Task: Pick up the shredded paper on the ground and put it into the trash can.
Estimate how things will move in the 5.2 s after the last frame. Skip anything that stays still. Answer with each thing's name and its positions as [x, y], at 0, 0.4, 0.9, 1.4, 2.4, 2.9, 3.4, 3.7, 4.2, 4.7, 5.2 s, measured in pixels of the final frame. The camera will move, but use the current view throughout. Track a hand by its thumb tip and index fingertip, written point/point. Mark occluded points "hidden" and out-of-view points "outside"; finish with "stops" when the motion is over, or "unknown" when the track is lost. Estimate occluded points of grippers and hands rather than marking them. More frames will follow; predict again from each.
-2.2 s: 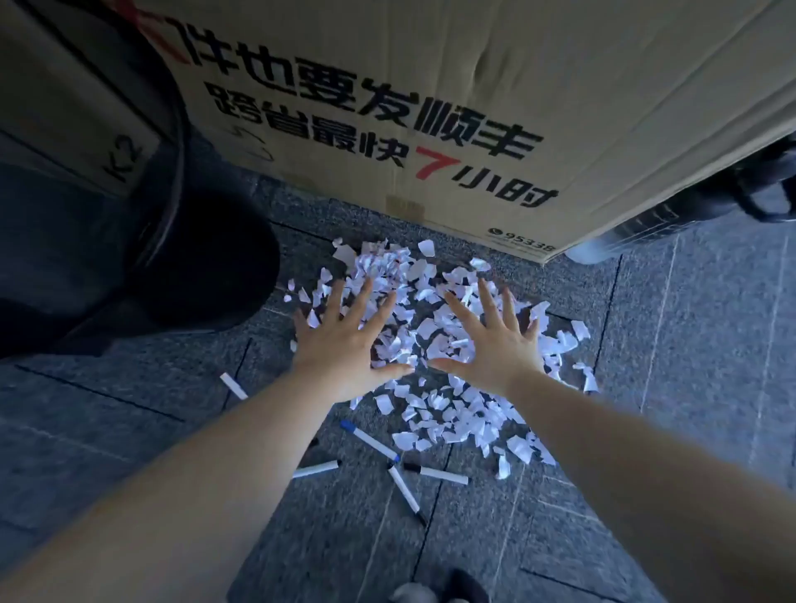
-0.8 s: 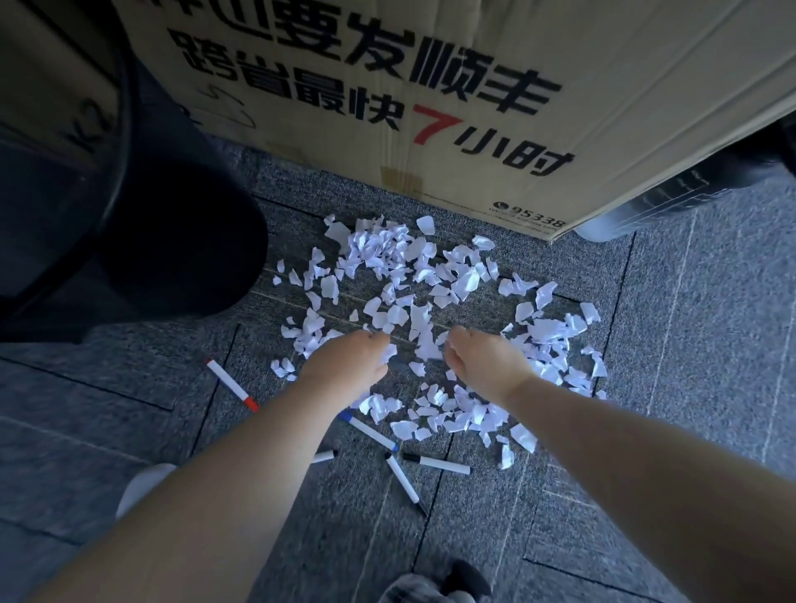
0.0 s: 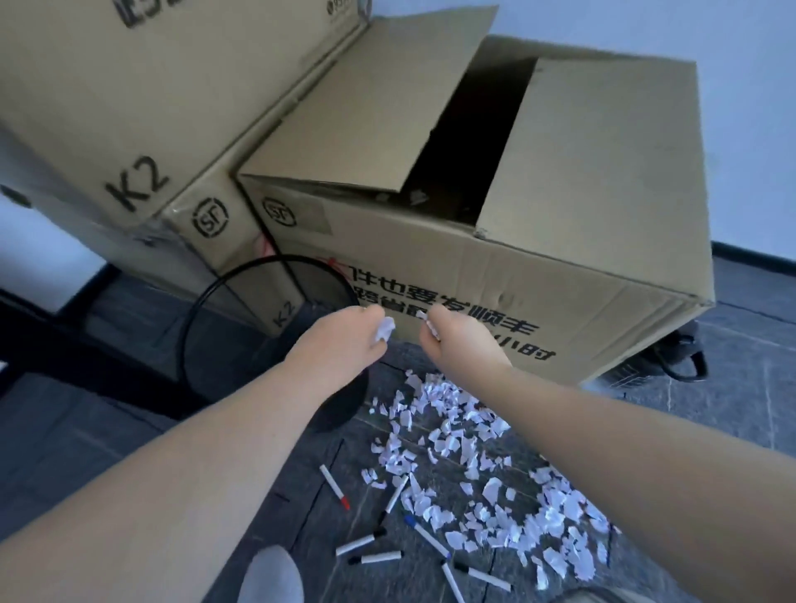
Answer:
handful of white paper scraps: [388, 328] [281, 304] [319, 377] stops
handful of white paper scraps: [442, 400] [442, 400] [442, 400] [442, 400] [442, 400] [442, 400] [451, 403] [457, 454] [457, 500] [458, 460] [451, 396]
left hand: [381, 331]/[368, 328] [247, 309]/[231, 314] [278, 342]/[247, 295] [274, 340]/[247, 286] [455, 403]/[441, 349] [456, 429]/[441, 376] [461, 425]/[442, 370] [456, 485]/[459, 425] [444, 512]/[442, 466] [426, 461]/[429, 454] [421, 404]/[423, 394]
right hand: [425, 325]/[438, 334] [295, 274]/[309, 285] [274, 322]/[276, 276] [274, 329]/[267, 288] [468, 399]/[462, 360] [464, 425]/[465, 378] [455, 419]/[462, 375] [461, 483]/[460, 439] [470, 523]/[479, 503] [467, 463]/[473, 461] [471, 404]/[477, 400]

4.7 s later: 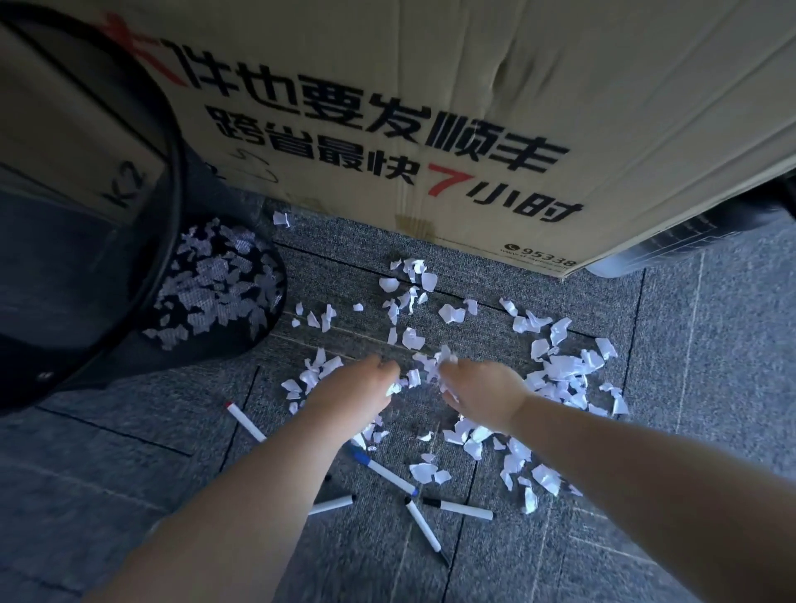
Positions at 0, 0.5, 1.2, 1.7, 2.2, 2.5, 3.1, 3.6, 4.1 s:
handful of white paper scraps: [425, 370] [410, 294] outside outside outside hidden hidden hidden hidden
handful of white paper scraps: hidden hidden hidden hidden hidden hidden [634, 436] [634, 436] [558, 396]
left hand: [380, 384]/[384, 373] [353, 318]/[358, 299] outside outside outside [89, 223]/outside [471, 370]/[446, 263] [462, 394]/[439, 321] [410, 388]/[363, 332]
right hand: [438, 381]/[445, 375] [443, 307]/[451, 298] outside outside outside [165, 222]/[101, 73] [498, 374]/[490, 288] [507, 392]/[520, 328] [489, 389]/[518, 343]

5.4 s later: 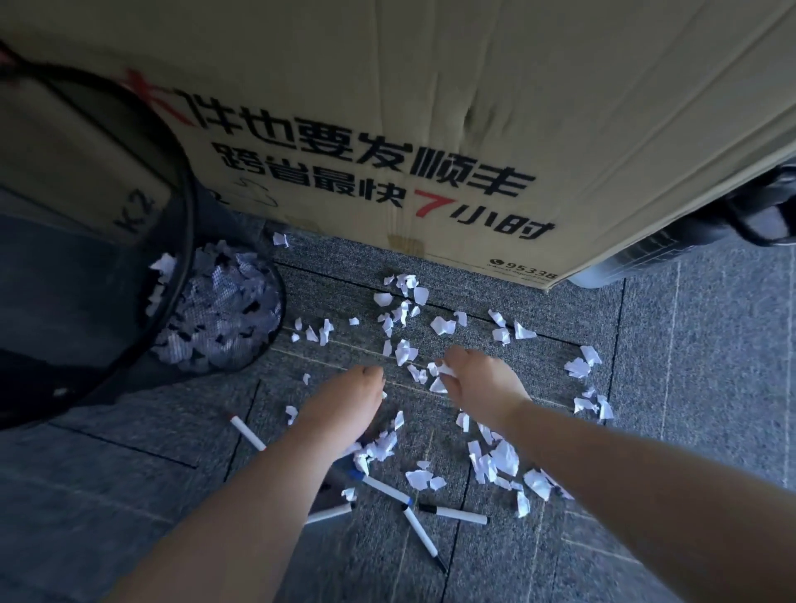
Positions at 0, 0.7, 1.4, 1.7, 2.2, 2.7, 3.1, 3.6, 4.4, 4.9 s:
handful of white paper scraps: [438, 373] outside [124, 314] [124, 314] hidden hidden hidden hidden hidden hidden
handful of white paper scraps: hidden hidden hidden hidden [400, 332] [400, 332] [400, 332] [386, 308] [390, 365] [393, 367]
left hand: [374, 377]/[371, 383] [72, 104]/[19, 138] [44, 263]/outside [47, 268]/outside [289, 272]/[242, 124] [379, 304]/[360, 249] [356, 286]/[333, 243] [337, 245]/[296, 219] [364, 395]/[348, 347] [354, 359]/[318, 319]
right hand: [444, 366]/[447, 360] [144, 2]/outside outside outside [292, 246]/[277, 144] [390, 306]/[379, 260] [350, 316]/[347, 277] [352, 323]/[347, 281] [386, 372]/[375, 346] [396, 376]/[393, 321]

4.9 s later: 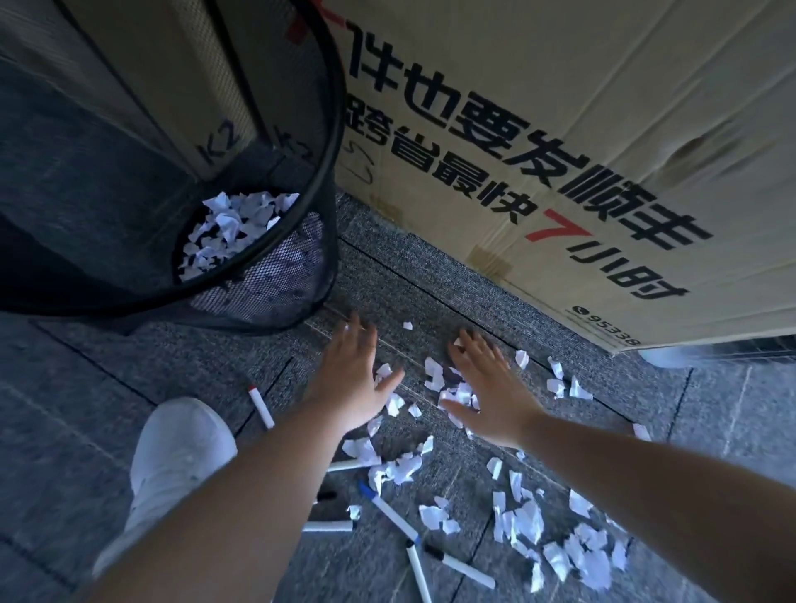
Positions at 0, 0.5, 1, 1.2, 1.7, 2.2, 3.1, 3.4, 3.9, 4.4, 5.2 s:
handful of white paper scraps: [435, 388] [451, 403] [462, 405] [469, 410] [515, 456] [534, 472] [492, 433] [493, 433] [481, 465] [474, 425] [531, 62]
left hand: [403, 368]/[373, 314] [439, 439]/[424, 366] [462, 439]/[434, 362] [475, 453]/[451, 375] [508, 506]/[488, 395] [495, 540]/[503, 419] [467, 511]/[453, 395] [501, 516]/[496, 397] [480, 504]/[474, 443] [415, 416]/[421, 417] [480, 96]/[428, 140]
right hand: [440, 400]/[449, 339] [497, 413]/[496, 362] [580, 439]/[610, 398] [515, 458]/[532, 410] [598, 485]/[636, 451] [550, 527]/[586, 467] [526, 423]/[551, 367] [532, 381]/[538, 347] [476, 475]/[487, 433] [479, 422]/[487, 419] [537, 17]/[624, 73]

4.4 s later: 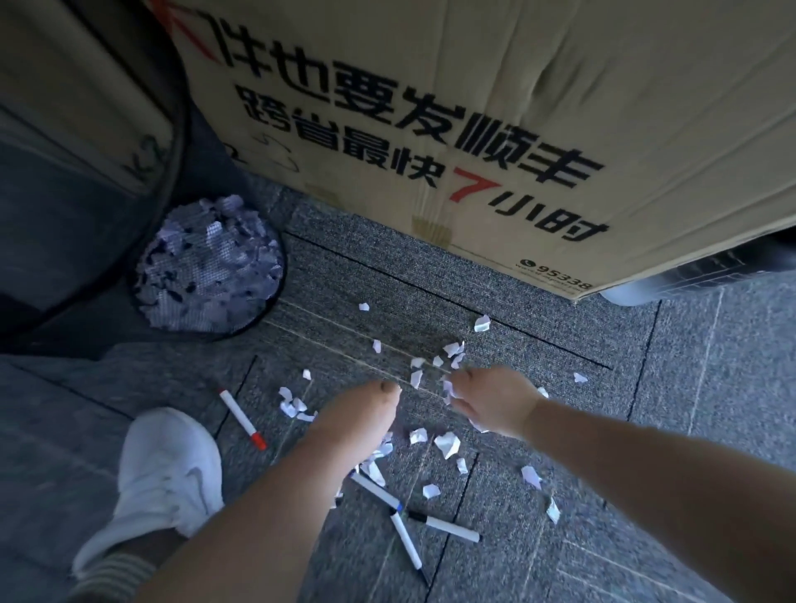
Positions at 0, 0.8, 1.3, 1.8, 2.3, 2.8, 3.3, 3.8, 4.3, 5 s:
handful of white paper scraps: [442, 392] [285, 25] outside [13, 259] [13, 259] hidden hidden hidden hidden hidden
handful of white paper scraps: [398, 441] [398, 441] [398, 441] [398, 441] [398, 441] [398, 441] [398, 441] [398, 441] [413, 400] [435, 409]
left hand: [377, 392]/[386, 392] [235, 72]/[219, 126] outside outside outside unknown
right hand: [443, 388]/[454, 383] outside/[340, 21] outside outside outside unknown

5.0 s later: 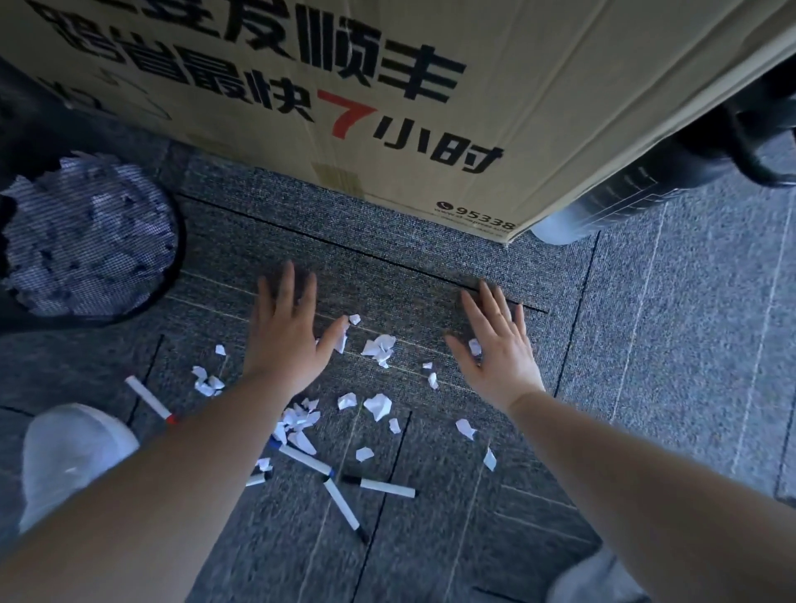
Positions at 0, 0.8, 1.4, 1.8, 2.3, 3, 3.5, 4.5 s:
handful of white paper scraps: [367, 373] [372, 375] [349, 374] [320, 390] [306, 368] [312, 363] [309, 363] [334, 352]
left hand: [345, 319]/[310, 268] [374, 456]/[384, 354] [333, 433]/[310, 333] [294, 448]/[274, 340] [294, 430]/[284, 346] [273, 456]/[260, 356] [258, 429]/[246, 350] [312, 409]/[280, 314]
right hand: [447, 335]/[465, 289] [468, 472]/[466, 384] [382, 415]/[373, 330] [372, 445]/[348, 361] [305, 398]/[289, 331] [357, 425]/[344, 344] [355, 425]/[341, 344] [385, 402]/[403, 332]

